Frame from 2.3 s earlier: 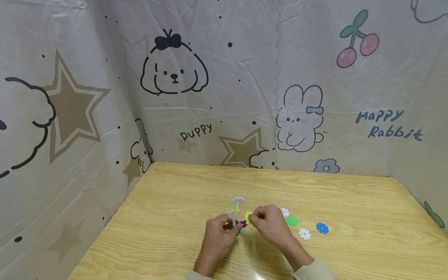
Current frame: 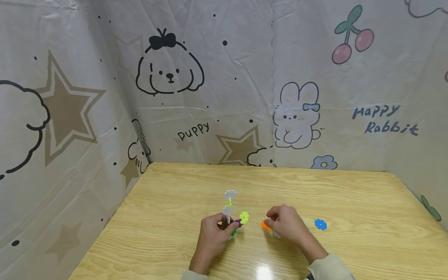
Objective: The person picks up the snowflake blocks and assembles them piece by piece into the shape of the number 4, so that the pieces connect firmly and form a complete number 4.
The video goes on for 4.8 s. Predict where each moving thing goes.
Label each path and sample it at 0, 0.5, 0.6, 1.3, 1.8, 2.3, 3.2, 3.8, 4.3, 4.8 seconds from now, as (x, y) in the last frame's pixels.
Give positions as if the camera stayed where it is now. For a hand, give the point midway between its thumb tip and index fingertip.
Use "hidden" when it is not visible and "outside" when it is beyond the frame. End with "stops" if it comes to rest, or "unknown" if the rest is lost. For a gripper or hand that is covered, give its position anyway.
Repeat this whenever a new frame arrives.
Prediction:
orange snowflake block: (266, 225) (266, 224) (265, 224) (265, 224) (266, 225) (266, 224) (257, 214) (254, 214) stops
right hand: (263, 217) (265, 222) (265, 223) (266, 224) (268, 223) (266, 223) (258, 211) (255, 211) (254, 212) (252, 214)

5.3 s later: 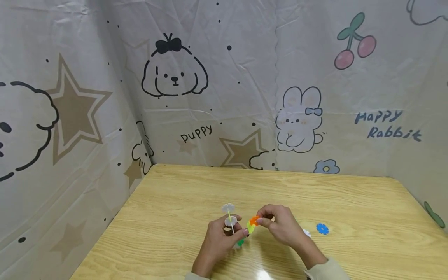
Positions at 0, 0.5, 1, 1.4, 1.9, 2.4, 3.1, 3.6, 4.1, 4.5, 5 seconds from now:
yellow snowflake block: (251, 228) (250, 231) (247, 232) (246, 232) (245, 232) (242, 231) (239, 229) (238, 228) (239, 228) (241, 228) (243, 229)
orange snowflake block: (255, 221) (252, 223) (250, 223) (250, 222) (249, 222) (246, 221) (243, 220) (242, 218) (243, 218) (245, 218) (248, 220)
white snowflake block: (279, 236) (279, 236) (279, 236) (279, 236) (279, 236) (279, 236) (279, 236) (279, 234) (281, 234) (281, 231) (277, 222)
right hand: (255, 218) (253, 219) (251, 221) (250, 221) (259, 215) (273, 223) (277, 234) (278, 234) (282, 233) (282, 229) (276, 220)

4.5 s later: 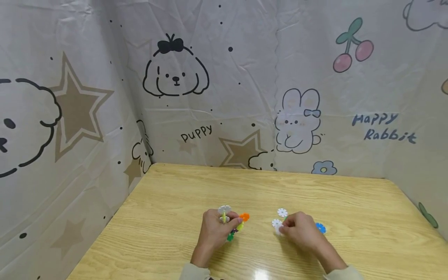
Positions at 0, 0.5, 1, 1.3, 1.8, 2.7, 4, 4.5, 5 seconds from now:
multicolored snowflake block assembly: (230, 225) (233, 225) (235, 226) (236, 226) (237, 225) (240, 226) (235, 225) stops
orange snowflake block: (244, 217) (247, 218) (249, 219) (250, 219) (250, 220) (252, 221) (247, 218) stops
white snowflake block: (279, 229) (275, 221) (267, 214) (262, 212) (258, 214) (258, 216) (252, 212) stops
left hand: (241, 217) (243, 219) (245, 219) (246, 220) (247, 220) (249, 221) (243, 218) stops
right hand: (280, 228) (275, 219) (268, 211) (263, 211) (259, 212) (258, 214) (269, 210) (274, 214) (274, 220)

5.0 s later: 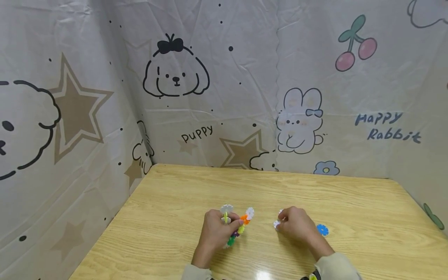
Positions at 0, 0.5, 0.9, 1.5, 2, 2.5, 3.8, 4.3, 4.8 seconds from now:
white snowflake block: (278, 225) (277, 225) (278, 227) (276, 219) (273, 215) (268, 211) (262, 211) stops
right hand: (276, 222) (276, 224) (278, 224) (275, 219) (271, 214) (268, 211) (262, 210) (260, 210) (266, 210)

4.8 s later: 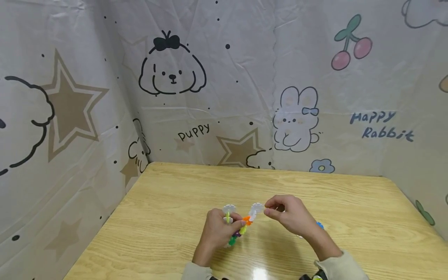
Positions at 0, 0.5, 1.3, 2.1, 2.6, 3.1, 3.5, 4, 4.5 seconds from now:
white snowflake block: (258, 207) (257, 207) (256, 207) (255, 205) stops
white snowflake block: (299, 233) (299, 233) (299, 233) (299, 231) (300, 231) (300, 232) (299, 230) (291, 226) (283, 224)
left hand: (244, 220) (244, 220) (243, 219) (241, 218) (242, 219) (238, 216) (229, 217) (233, 219) (243, 217)
right hand: (263, 208) (276, 211) (287, 219) (294, 227) (297, 230) (299, 229) (298, 231) (288, 227) (279, 223)

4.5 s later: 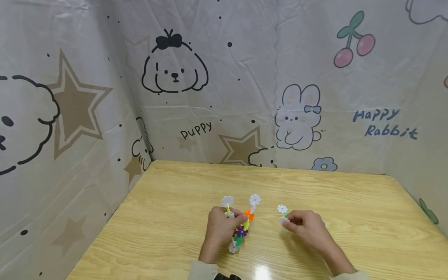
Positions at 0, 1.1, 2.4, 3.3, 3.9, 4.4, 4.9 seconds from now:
white snowflake block: (284, 222) (264, 221) (262, 222) (260, 223) (260, 224) (260, 223) (255, 218)
right hand: (281, 221) (262, 223) (260, 223) (259, 224) (259, 223) (259, 222) (267, 219)

